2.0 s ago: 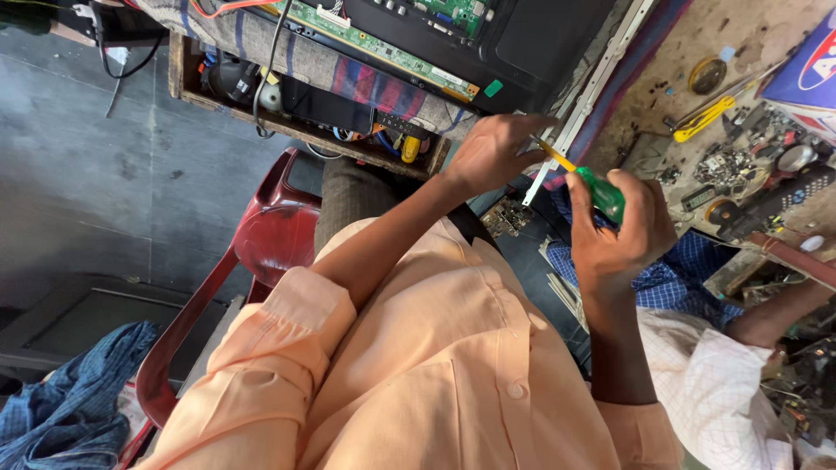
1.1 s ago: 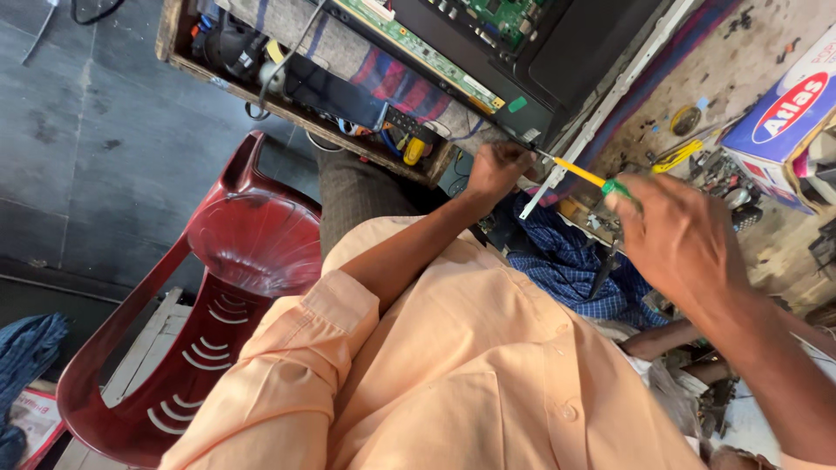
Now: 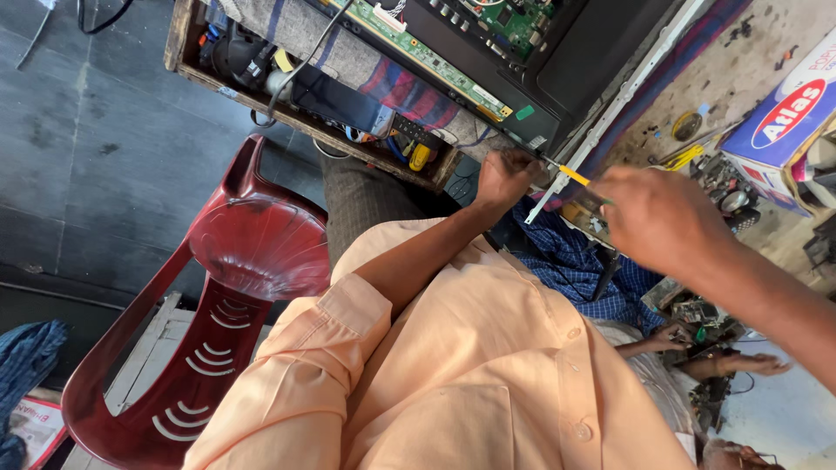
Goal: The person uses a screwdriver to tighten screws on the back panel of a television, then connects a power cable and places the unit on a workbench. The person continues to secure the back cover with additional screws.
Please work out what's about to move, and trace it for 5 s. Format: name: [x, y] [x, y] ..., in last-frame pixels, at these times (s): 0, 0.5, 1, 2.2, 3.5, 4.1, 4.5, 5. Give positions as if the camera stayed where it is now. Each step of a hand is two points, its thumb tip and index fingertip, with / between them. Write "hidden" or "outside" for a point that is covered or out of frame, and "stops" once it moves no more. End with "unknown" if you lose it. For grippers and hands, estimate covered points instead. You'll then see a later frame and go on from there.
green and yellow screwdriver: [592, 185] [604, 189] [633, 168] [342, 14] outside outside outside outside
left hand: [538, 164]/[539, 167] [532, 174]/[534, 170] [476, 163]/[493, 153] outside outside outside [279, 20]/outside [267, 14]/outside
right hand: [605, 212]/[597, 189] [615, 204]/[599, 178] [639, 166]/[626, 155] [350, 32]/outside outside outside outside outside

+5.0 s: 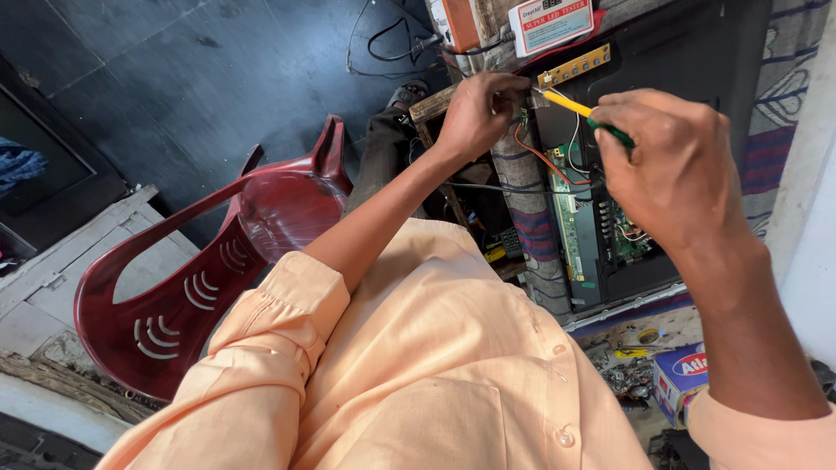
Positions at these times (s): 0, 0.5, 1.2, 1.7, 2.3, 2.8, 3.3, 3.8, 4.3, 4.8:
green and yellow screwdriver: [590, 115] [586, 108] [584, 101] [580, 104] [596, 52] [596, 67] [637, 63] [556, 153] [526, 106] [535, 104]
left hand: [506, 102]/[530, 77] [533, 100]/[562, 77] [550, 104]/[570, 75] [515, 117]/[510, 118] [496, 65]/[523, 7] [502, 73]/[522, 42] [507, 70]/[507, 58] [512, 52]/[506, 50] [528, 45]/[523, 41] [524, 49]/[521, 48]
right hand: [606, 131]/[603, 108] [598, 133]/[600, 89] [596, 106]/[621, 75] [603, 130]/[606, 88] [590, 64]/[624, 32] [585, 74]/[631, 25] [627, 58]/[704, 24] [544, 150]/[567, 135] [527, 115]/[540, 88] [532, 95]/[541, 93]

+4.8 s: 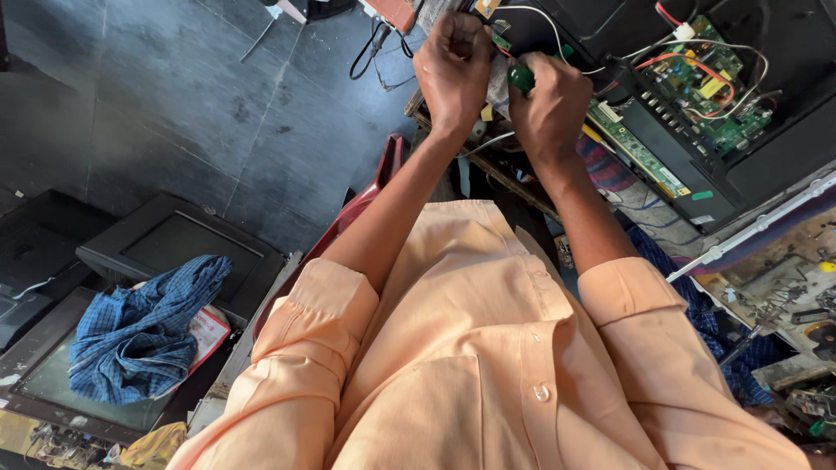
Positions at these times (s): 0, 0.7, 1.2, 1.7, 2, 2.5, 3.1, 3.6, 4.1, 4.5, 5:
green and yellow screwdriver: [519, 77] [515, 79] [513, 79] [512, 77] [514, 79] [521, 81] [561, 136] [601, 191] [743, 356] [758, 384] [764, 385]
small green circuit board with red wires: [500, 42] [505, 41] [507, 46] [508, 43] [510, 45] [514, 39] hidden hidden [469, 20] stops
left hand: [483, 29]/[478, 30] [486, 30]/[482, 33] [492, 30]/[490, 30] [505, 36]/[502, 26] [503, 38]/[505, 32] [512, 31]/[513, 26] [517, 39]/[520, 25] [550, 43]/[552, 41] [565, 68]/[545, 66] [747, 244]/[754, 240] outside
right hand: [512, 69]/[520, 63] [517, 88]/[518, 49] [515, 77]/[519, 52] [516, 79]/[519, 48] [514, 83]/[518, 45] [523, 97]/[528, 56] [551, 84]/[556, 51] [583, 199]/[622, 163] [735, 331]/[750, 323] [758, 359]/[761, 352] [767, 362]/[766, 355]

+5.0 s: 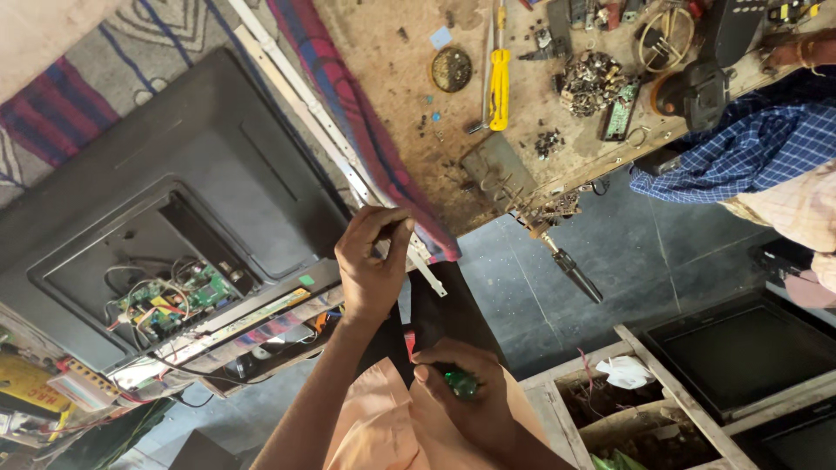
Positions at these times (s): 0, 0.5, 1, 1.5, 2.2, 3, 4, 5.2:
green and yellow screwdriver: [455, 380] [471, 371] [491, 372] [401, 355] outside outside outside outside
left hand: [410, 221]/[405, 210] [521, 138]/[528, 138] [548, 111]/[552, 98] [268, 301]/[286, 295] [167, 411]/[177, 400] [164, 375]/[167, 361] [138, 392]/[142, 392] [142, 384]/[139, 386]
right hand: [418, 370]/[418, 362] [437, 359]/[435, 350] [457, 356]/[452, 345] [403, 350]/[497, 297] outside outside outside outside

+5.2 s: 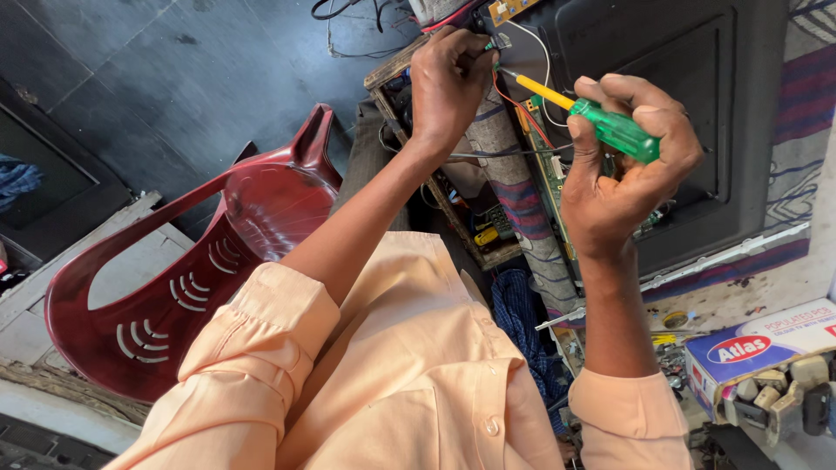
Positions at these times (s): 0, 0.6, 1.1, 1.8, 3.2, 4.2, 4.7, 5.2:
green and yellow screwdriver: [579, 108] [559, 98] [556, 90] [558, 97] [574, 85] [506, 97] [483, 139] [478, 135]
left hand: [493, 51]/[485, 40] [494, 53]/[484, 46] [493, 53]/[484, 46] [494, 53]/[487, 47] [494, 53]/[484, 48] [493, 73]/[478, 45] [505, 82]/[488, 44] [503, 78]/[491, 45]
right hand: [571, 119]/[639, 109] [541, 115]/[642, 75] [541, 92]/[616, 61] [541, 101]/[623, 68] [589, 85]/[663, 62] [511, 108]/[519, 91] [483, 149]/[522, 100] [484, 153]/[518, 97]

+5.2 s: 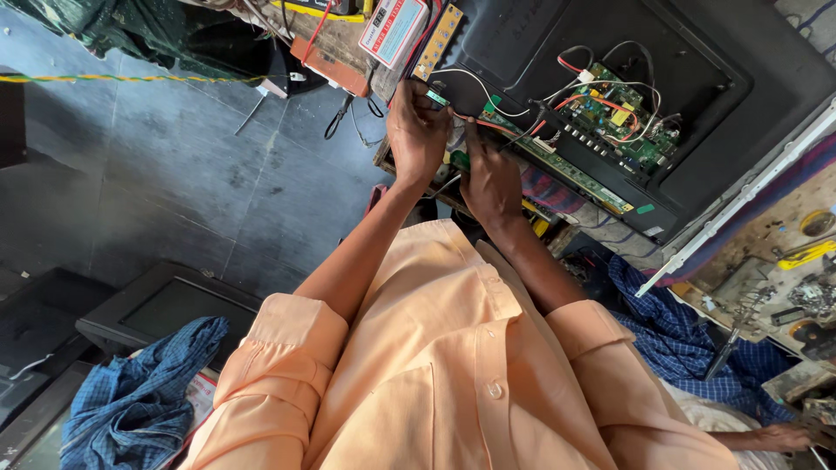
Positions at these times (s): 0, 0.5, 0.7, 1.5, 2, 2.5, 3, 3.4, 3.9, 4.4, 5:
green and yellow screwdriver: [458, 158] [454, 159] [449, 154] [649, 260] [821, 373] outside outside outside [795, 315] [664, 271] [526, 191]
small green circuit board with red wires: [436, 98] [435, 100] [431, 96] [379, 64] stops
left hand: [450, 108]/[424, 92] [452, 107]/[428, 94] [454, 104]/[429, 93] [565, 147]/[556, 132] outside outside [769, 255]/[804, 247] [751, 274]/[739, 280] [621, 238]/[619, 245] [528, 199]/[533, 208] [467, 133]/[476, 142]
right hand: [473, 169]/[473, 114] [466, 171]/[469, 112] [462, 173]/[467, 112] [625, 250]/[652, 220] [808, 371]/outside [827, 383]/outside outside outside [810, 327]/outside [678, 279]/[732, 294] [524, 201]/[556, 206]

